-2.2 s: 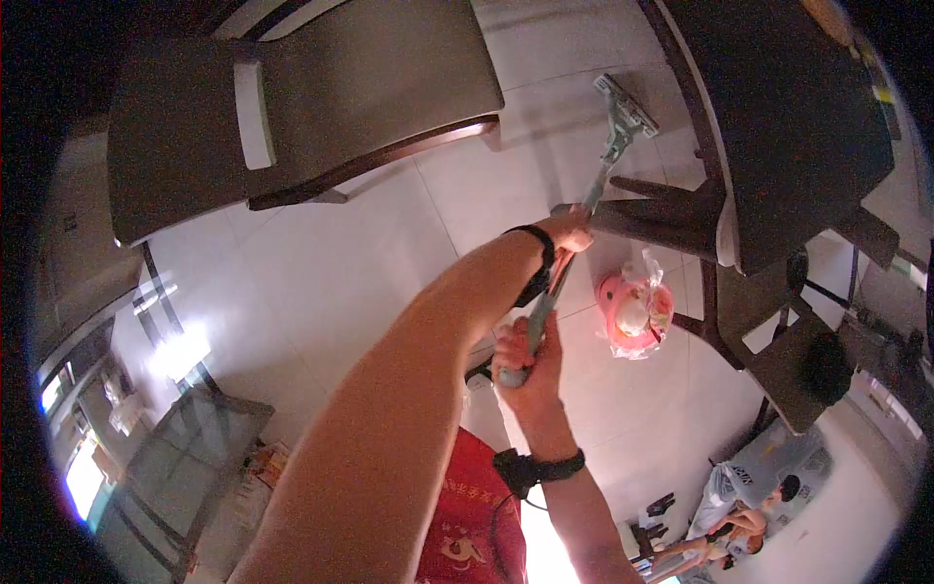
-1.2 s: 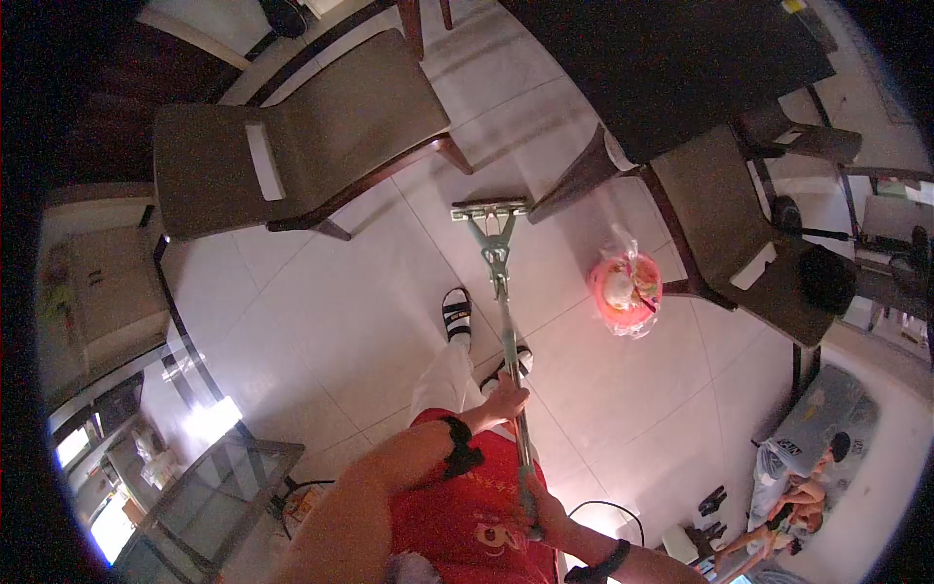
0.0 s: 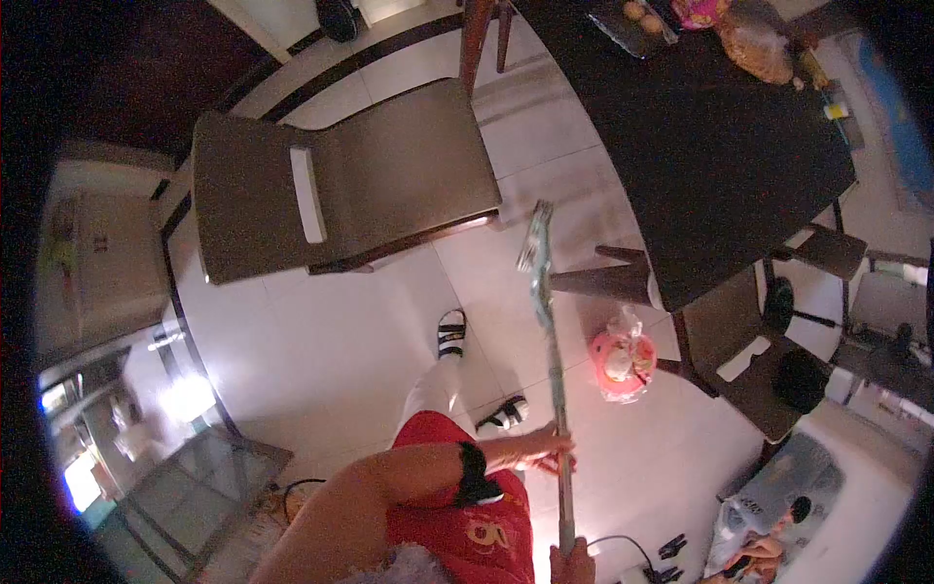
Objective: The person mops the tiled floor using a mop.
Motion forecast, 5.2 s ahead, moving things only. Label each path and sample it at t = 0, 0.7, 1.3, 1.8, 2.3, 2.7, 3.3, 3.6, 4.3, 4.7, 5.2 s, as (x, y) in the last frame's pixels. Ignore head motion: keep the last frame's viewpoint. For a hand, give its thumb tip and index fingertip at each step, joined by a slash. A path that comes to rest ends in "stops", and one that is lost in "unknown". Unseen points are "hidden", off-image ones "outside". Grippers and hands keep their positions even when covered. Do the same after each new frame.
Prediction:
pale green sponge mop: (553, 358) (556, 174) (572, 242) (607, 306) (548, 110) (535, 140) (568, 230) (562, 213) (558, 152) (550, 158) (587, 218)
left hand: (576, 443)/(572, 437) (562, 218)/(557, 219) (571, 285)/(562, 284) (604, 345)/(587, 339) (556, 149)/(542, 149) (531, 202)/(531, 198) (572, 297)/(568, 297) (567, 279)/(562, 279) (560, 225)/(557, 219) (548, 224)/(546, 214) (588, 292)/(587, 284)
right hand: (556, 547)/(575, 542) (576, 269)/(573, 282) (580, 352)/(580, 368) (611, 452)/(610, 459) (559, 178)/(539, 190) (563, 198)/(546, 221) (623, 338)/(610, 369) (601, 310)/(588, 340) (594, 231)/(579, 255) (585, 232)/(570, 258) (660, 326)/(649, 361)

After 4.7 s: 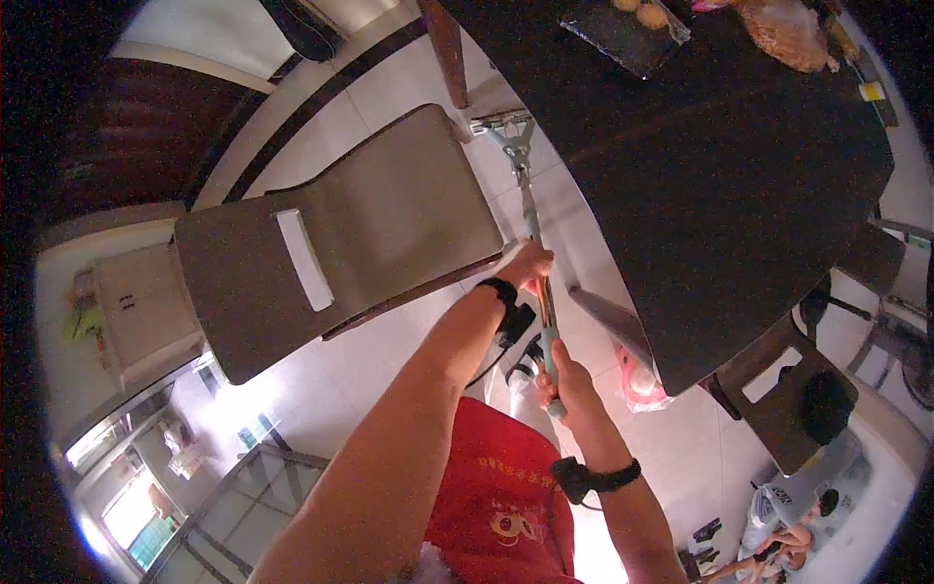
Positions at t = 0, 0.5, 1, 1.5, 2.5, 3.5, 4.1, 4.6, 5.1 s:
pale green sponge mop: (533, 226) (574, 304) (564, 269) (628, 313) (619, 341) (599, 407) (577, 469) (582, 516) (652, 558)
left hand: (543, 287)/(540, 276) (583, 367)/(583, 358) (581, 287)/(573, 293) (643, 339)/(633, 343) (620, 311)/(627, 306) (608, 439)/(603, 438) (590, 478)/(587, 477) (594, 523)/(592, 521) (662, 558)/(655, 559)
right hand: (562, 344)/(545, 373) (629, 451)/(614, 481) (637, 394)/(615, 404) (693, 452)/(681, 462) (612, 404)/(601, 400) (612, 542)/(604, 551) (598, 576)/outside outside outside

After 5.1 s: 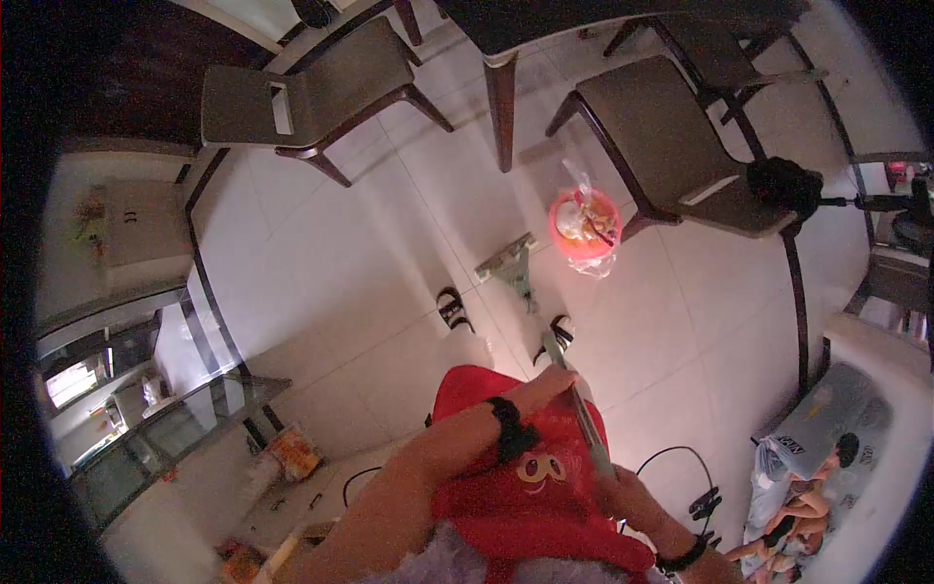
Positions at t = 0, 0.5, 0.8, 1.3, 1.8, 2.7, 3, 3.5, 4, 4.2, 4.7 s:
pale green sponge mop: (549, 343) (532, 288) (529, 331) (599, 420) (568, 457) (493, 466) (482, 465) (480, 499) (484, 500) (482, 498) (486, 485)
left hand: (577, 374)/(570, 382) (558, 316)/(552, 324) (551, 357)/(544, 366) (619, 428)/(611, 436) (566, 450)/(561, 465) (475, 469)/(472, 470) (450, 476)/(453, 476) (436, 521)/(465, 497) (442, 522)/(469, 498) (441, 520)/(465, 497) (449, 507)/(467, 487)
right hand: (596, 471)/(592, 482) (568, 394)/(559, 413) (561, 435)/(557, 456) (644, 507)/(642, 515) (774, 479)/(760, 475) (815, 373)/(806, 375) (819, 339)/(811, 336) (751, 264)/(755, 243) (752, 258)/(753, 236) (752, 251)/(748, 240) (763, 261)/(760, 243)

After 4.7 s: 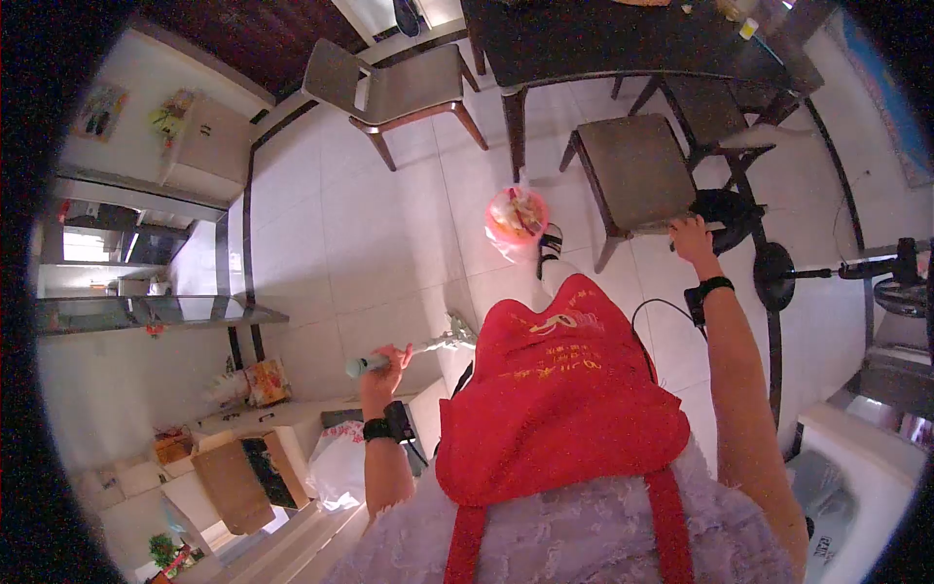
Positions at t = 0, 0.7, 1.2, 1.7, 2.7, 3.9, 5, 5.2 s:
pale green sponge mop: (416, 349) (422, 359) (482, 355) (611, 367) (608, 253) (677, 359) (560, 293) (599, 320)
left hand: (381, 350)/(402, 347) (398, 366)/(412, 358) (487, 361)/(487, 356) (624, 372)/(625, 377) (615, 278)/(609, 282) (669, 396)/(664, 394) (577, 323)/(572, 325) (605, 346)/(602, 350)
right hand: (675, 235)/(675, 223) (673, 240)/(674, 234) (609, 314)/(603, 322) (691, 407)/(674, 425) (628, 312)/(621, 315) (732, 436)/(735, 446) (623, 344)/(619, 354) (669, 374)/(667, 382)

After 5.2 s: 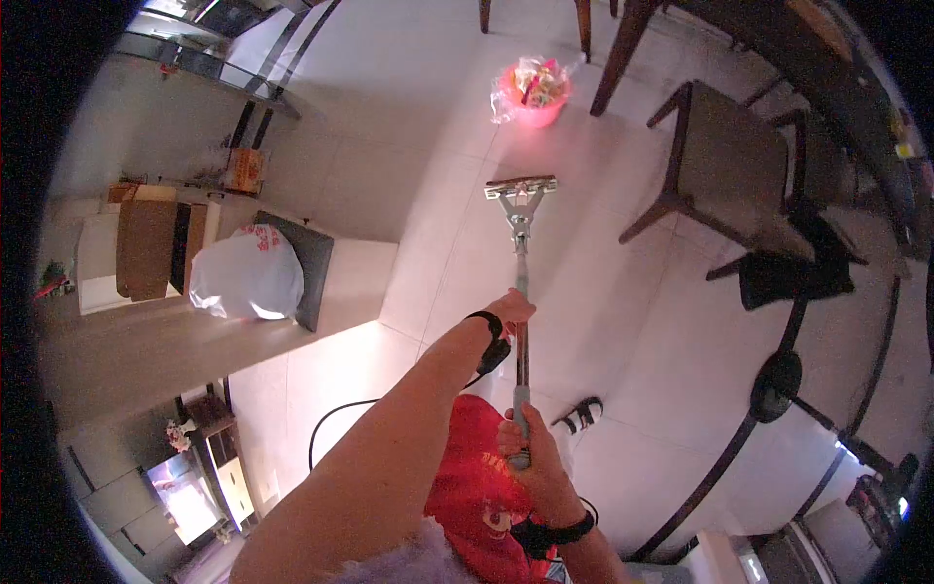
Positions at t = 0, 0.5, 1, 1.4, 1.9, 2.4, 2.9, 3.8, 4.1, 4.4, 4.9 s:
pale green sponge mop: (522, 282) (528, 461) (532, 479) (612, 452) (709, 360) (726, 351) (668, 409) (572, 510) (584, 539) (636, 486) (676, 325)
left hand: (527, 314)/(522, 316) (542, 462)/(536, 465) (546, 486)/(541, 485) (617, 459)/(611, 452) (702, 354)/(696, 354) (705, 350)/(699, 348) (630, 417)/(630, 412) (548, 507)/(547, 504) (580, 534)/(572, 531) (623, 491)/(614, 481) (651, 330)/(652, 324)
right hand: (526, 409)/(515, 417) (530, 554)/(528, 557) outside/(519, 578) (571, 573)/(569, 570) (676, 445)/(673, 442) (702, 434)/(701, 436) (624, 502)/(619, 500) (530, 581)/outside outside (591, 567)/(586, 566) (667, 401)/(660, 407)

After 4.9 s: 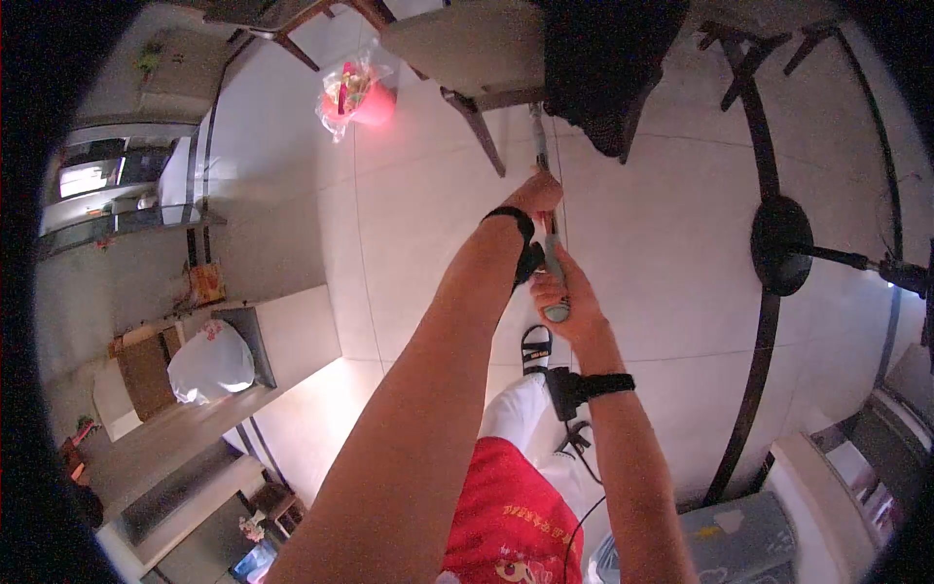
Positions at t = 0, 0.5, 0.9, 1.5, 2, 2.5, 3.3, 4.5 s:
pale green sponge mop: (544, 172) (567, 266) (607, 423) (601, 519) (493, 469) (573, 458) (582, 487) (608, 480)
left hand: (553, 212)/(552, 205) (552, 319)/(553, 314) (597, 442)/(590, 440) (616, 539)/(602, 525) (528, 467)/(517, 454) (600, 449)/(582, 437) (623, 496)/(602, 489) (637, 479)/(628, 482)
right hand: (561, 249)/(552, 261) (588, 389)/(574, 410) (621, 519)/(610, 529) outside (524, 564)/(525, 565) (620, 560)/(617, 564) outside (673, 579)/(676, 582)

